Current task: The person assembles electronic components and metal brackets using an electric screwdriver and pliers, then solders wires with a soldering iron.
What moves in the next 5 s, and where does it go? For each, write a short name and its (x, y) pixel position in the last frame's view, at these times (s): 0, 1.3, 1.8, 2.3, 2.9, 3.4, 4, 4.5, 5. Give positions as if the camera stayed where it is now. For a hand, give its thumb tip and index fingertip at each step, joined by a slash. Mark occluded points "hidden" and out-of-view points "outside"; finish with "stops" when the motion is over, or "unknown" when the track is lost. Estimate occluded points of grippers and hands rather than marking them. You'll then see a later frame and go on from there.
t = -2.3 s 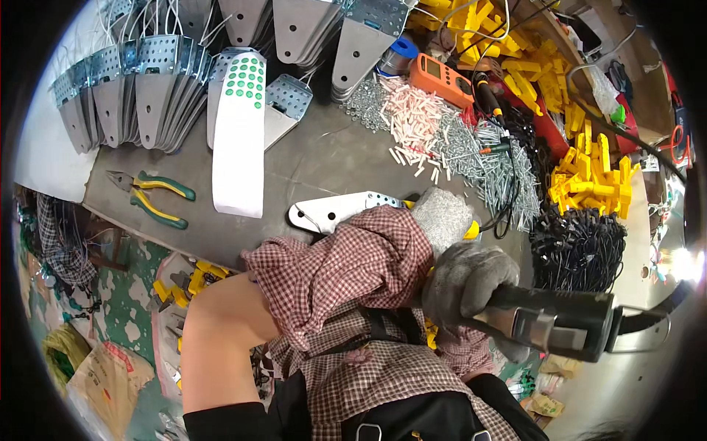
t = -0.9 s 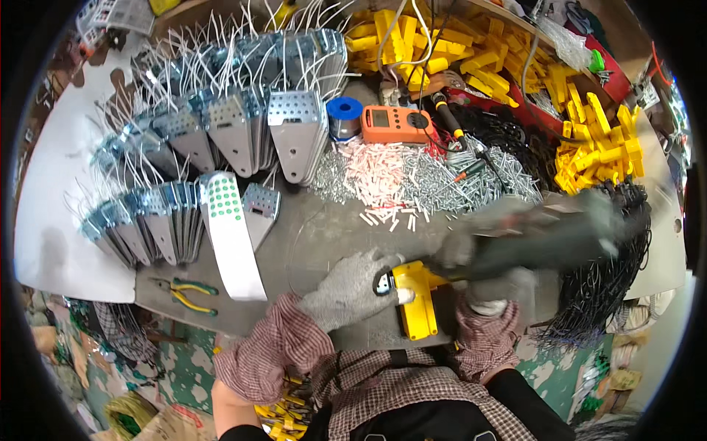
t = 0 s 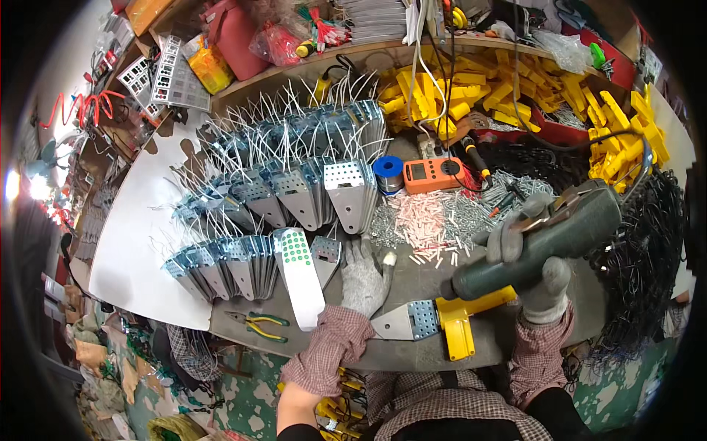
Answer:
dark green electric screwdriver: (536, 247) (545, 262) (545, 265) (543, 266) (541, 271) (540, 273) (540, 274) (552, 286) (550, 290)
left hand: (387, 260)/(363, 235) (384, 270)/(389, 257) (403, 289)/(401, 276) (424, 336)/(418, 315) (432, 334)/(419, 315) (430, 328)/(427, 310) (428, 325)/(431, 313) (368, 268)/(372, 259) (418, 343)/(411, 327)
right hand: (557, 270)/(523, 199) (574, 247)/(563, 226) (574, 242)/(562, 229) (576, 241)/(565, 229) (572, 248)/(561, 238) (573, 247)/(562, 240) (578, 250)/(563, 240) (587, 270)/(575, 252) (588, 274)/(573, 257)

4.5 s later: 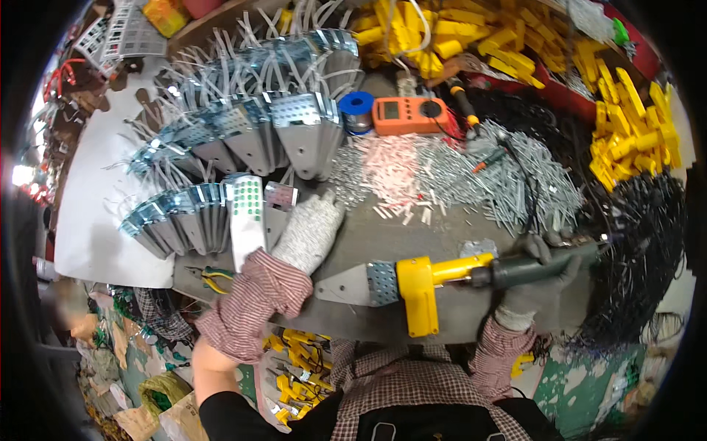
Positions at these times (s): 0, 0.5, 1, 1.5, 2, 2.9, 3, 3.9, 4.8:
dark green electric screwdriver: (536, 267) (533, 271) (529, 273) (525, 273) (525, 275) (524, 276) (536, 269) hidden hidden
assembled heating tool with yellow handle and metal plate: (408, 279) (403, 281) (410, 282) (411, 282) (408, 281) (401, 277) (404, 279) (384, 273) (369, 262)
white sheet of green round stickers: (247, 224) (247, 224) (247, 224) (247, 224) (247, 224) (247, 224) (247, 224) (247, 224) (259, 234)
left hand: (326, 219)/(331, 209) (377, 309)/(369, 292) (391, 314)/(379, 296) (395, 318)/(383, 296) (387, 305)/(388, 293) (384, 308)/(382, 297) (381, 315)/(379, 297) (355, 305)/(341, 274) (261, 236)/(259, 221)
right hand: (578, 258)/(567, 233) (579, 264)/(565, 240) (575, 264)/(558, 247) (569, 266)/(560, 251) (572, 268)/(558, 249) (558, 269)/(541, 245) (575, 265)/(551, 229) (450, 102)/(438, 86) (444, 90)/(449, 85)

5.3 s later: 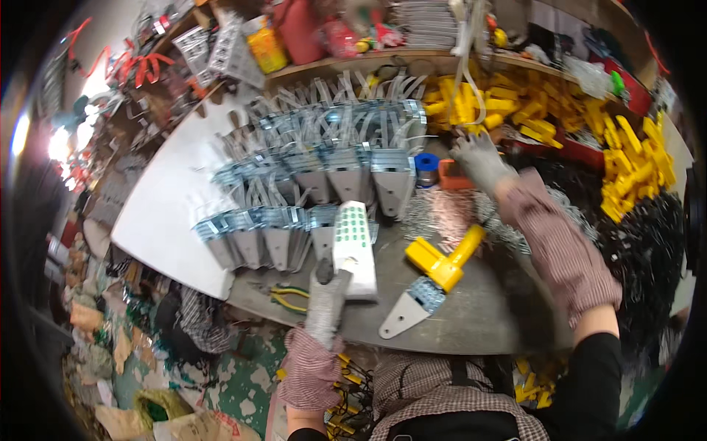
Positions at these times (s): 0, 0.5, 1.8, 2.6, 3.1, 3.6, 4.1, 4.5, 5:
assembled heating tool with yellow handle and metal plate: (440, 280) (440, 280) (437, 262) hidden hidden hidden hidden hidden hidden
white sheet of green round stickers: (355, 250) (346, 245) (378, 255) stops
triangular metal heating plate with white wires: (361, 239) (361, 239) (361, 239) (361, 239) (359, 238) (449, 293) (430, 311) stops
left hand: (347, 266)/(343, 252) (357, 276)/(354, 266) (466, 271)/(458, 239) (363, 378)/(361, 367) (348, 253)/(352, 229) (428, 305)/(452, 300) (472, 325)/(483, 308) (489, 312)/(492, 297) (485, 324)/(492, 297)
right hand: (459, 162)/(456, 155) (375, 270)/(373, 256) (481, 145)/(479, 137) (446, 386)/(430, 369) (549, 294)/(541, 305) (545, 258)/(540, 258) (547, 179)/(541, 171) (570, 186)/(572, 179) (504, 302)/(502, 289)

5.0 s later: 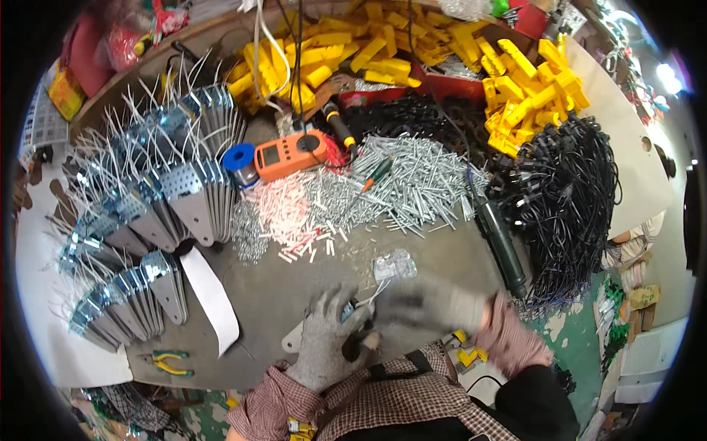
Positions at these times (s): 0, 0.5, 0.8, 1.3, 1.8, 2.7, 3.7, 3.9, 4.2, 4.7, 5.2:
dark green electric screwdriver: (499, 243) (499, 243) (499, 243) (499, 243) (499, 243) (499, 243) (499, 243) (499, 243) (499, 243) (501, 231) (477, 243)
triangular metal heating plate with white wires: (303, 335) (306, 337) (284, 343) (312, 335) hidden hidden (333, 329) (332, 331) (339, 328) (330, 341) (335, 333)
yellow T-shaped plastic housing half: hidden (444, 55) (400, 308) (413, 307) (413, 307) (405, 311) (399, 296) (378, 294) (362, 302) (368, 308) (374, 303)
left hand: (374, 331)/(370, 302) (377, 340)/(370, 309) (360, 344)/(348, 306) (399, 230)/(409, 218) (410, 278)/(408, 261) (378, 325)/(397, 296) (364, 345)/(336, 284) (355, 339)/(333, 297) (361, 339)/(341, 302) (359, 344)/(337, 309) (364, 342)/(346, 305)
right hand: (389, 301)/(382, 284) (453, 46)/(460, 45) (444, 279)/(441, 264) (453, 216)/(457, 207) (441, 287)/(437, 274) (428, 319)/(420, 311) (423, 316)/(424, 296) (404, 312)/(398, 286) (392, 316)/(369, 281) (502, 256)/(521, 236) (518, 229)/(501, 202)

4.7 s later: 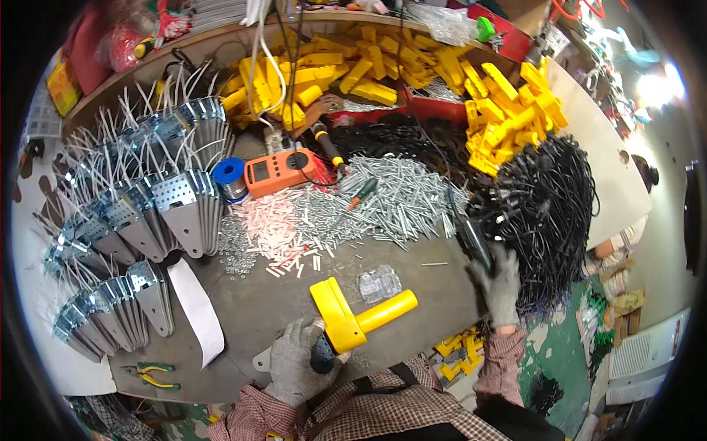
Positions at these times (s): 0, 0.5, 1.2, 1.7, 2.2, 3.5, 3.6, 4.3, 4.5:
dark green electric screwdriver: (475, 243) (451, 254) (437, 267) (434, 265) (432, 266) (426, 270) (429, 267) (449, 283) (439, 289)
triangular metal heating plate with white wires: (314, 354) (318, 346) (311, 347) (306, 343) (295, 348) (305, 351) (303, 349) (300, 339) (288, 341)
left hand: (342, 355)/(320, 321) (348, 352)/(328, 316) (345, 354)/(320, 321) (342, 355)/(309, 314) (238, 282)/(230, 275) (322, 342)/(320, 329) (319, 335)/(315, 323) (269, 304)/(258, 291) (321, 354)/(312, 349)
right hand: (477, 267)/(495, 246) (490, 239)/(473, 214) (473, 244)/(459, 231) (475, 243)/(456, 227) (472, 245)/(454, 221) (480, 248)/(463, 235) (482, 244)/(461, 228) (486, 255)/(465, 241) (487, 256)/(464, 243)

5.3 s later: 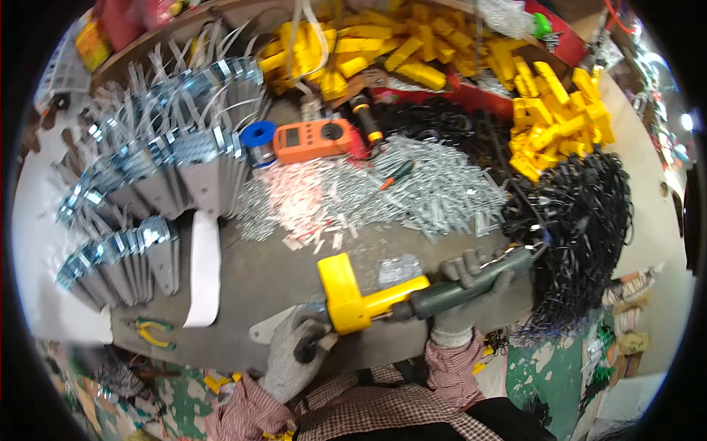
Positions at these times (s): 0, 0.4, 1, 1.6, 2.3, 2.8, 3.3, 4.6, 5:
dark green electric screwdriver: (466, 287) (452, 290) (508, 255) stops
triangular metal heating plate with white wires: (289, 323) (279, 326) (290, 329) (308, 326) (308, 326) (308, 337) (307, 336) (304, 329) (304, 329)
yellow T-shaped plastic housing half: (355, 301) (342, 304) (359, 313) (351, 322) (362, 316) (360, 329) (358, 327) (352, 331) (352, 331)
bundled black power cord: hidden hidden hidden hidden (639, 174) (496, 190) (446, 212) stops
left hand: (335, 342)/(326, 336) (325, 343)/(315, 340) (284, 318)/(273, 306) (331, 241)/(319, 242) (308, 278)/(306, 272) (306, 321)/(308, 311) (307, 320)/(312, 309) (323, 281)/(331, 266) (317, 279)/(320, 269)
right hand: (518, 271)/(494, 260) (499, 278)/(472, 260) (480, 266)/(480, 243) (372, 316)/(349, 294) (638, 193)/(647, 191) (496, 199)/(491, 180) (360, 251)/(343, 239) (347, 287)/(342, 274) (345, 283)/(342, 273)

